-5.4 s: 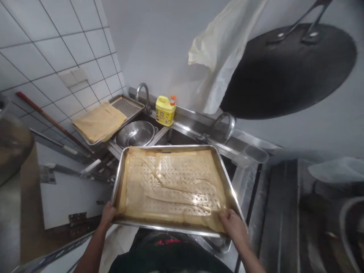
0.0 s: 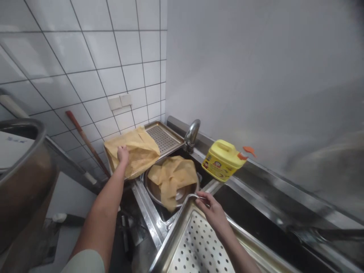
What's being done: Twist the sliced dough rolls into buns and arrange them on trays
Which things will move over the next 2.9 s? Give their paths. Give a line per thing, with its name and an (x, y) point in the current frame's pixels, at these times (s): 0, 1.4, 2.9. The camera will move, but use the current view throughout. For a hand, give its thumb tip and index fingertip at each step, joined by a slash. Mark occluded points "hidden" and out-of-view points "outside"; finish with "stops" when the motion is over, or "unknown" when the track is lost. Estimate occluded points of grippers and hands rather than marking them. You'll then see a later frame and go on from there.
tan steamer liner: (134, 150) (338, 269) outside
left hand: (126, 146)/(126, 148) (189, 200)/(185, 191) outside

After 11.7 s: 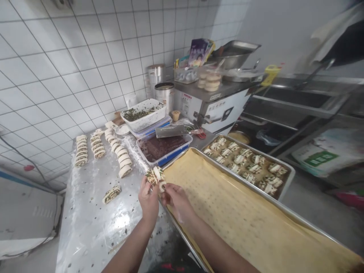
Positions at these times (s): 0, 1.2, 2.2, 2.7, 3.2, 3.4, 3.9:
scallion dough roll: (156, 178) (161, 186) hidden hidden (163, 188) stops
scallion dough roll: (112, 194) (113, 192) (145, 190) (149, 183) (168, 199) (171, 188) (172, 179)
left hand: (158, 183)/(159, 182) (105, 194)/(102, 195) (137, 200)/(145, 196) (146, 186)/(149, 183) (161, 204)/(166, 204) (165, 190)/(166, 181) (134, 170)/(134, 165)
right hand: (163, 184)/(163, 191) (160, 184)/(164, 183) (150, 177)/(146, 176) (151, 188)/(153, 191) (171, 195)/(169, 196) (175, 185)/(173, 186) (177, 180)/(174, 174)

